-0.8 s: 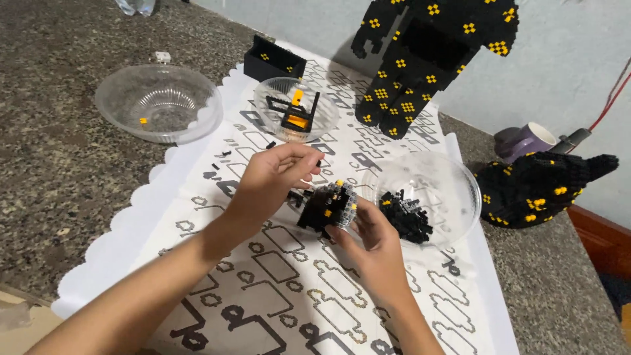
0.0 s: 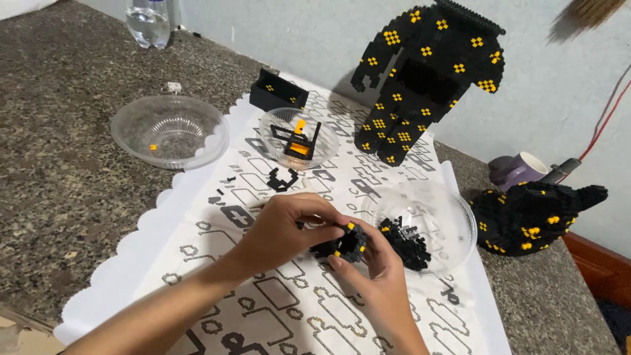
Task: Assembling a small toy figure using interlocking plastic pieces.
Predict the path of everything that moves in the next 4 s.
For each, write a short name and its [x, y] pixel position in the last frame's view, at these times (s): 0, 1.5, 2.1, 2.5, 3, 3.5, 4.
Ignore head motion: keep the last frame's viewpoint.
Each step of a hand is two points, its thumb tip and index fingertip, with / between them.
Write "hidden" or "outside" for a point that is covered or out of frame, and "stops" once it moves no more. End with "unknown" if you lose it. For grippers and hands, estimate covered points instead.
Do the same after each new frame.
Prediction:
small black and yellow brick assembly: [341, 242] [342, 244] [341, 247] [339, 248] [340, 247] [351, 248] [354, 247]
white plastic stick tool: [306, 184] [306, 184] [306, 184] [306, 184] [306, 184] [306, 184] [314, 170]
left hand: [341, 234]/[345, 224] [344, 235]/[340, 233] [339, 237]/[338, 237] [342, 240]/[339, 235] [288, 204]/[287, 198] [270, 192]/[266, 198] [279, 183]/[286, 198]
right hand: [332, 257]/[344, 220] [330, 260]/[342, 223] [328, 262]/[339, 223] [329, 261]/[338, 223] [354, 242]/[349, 228] [364, 235]/[360, 218] [343, 255]/[348, 223]

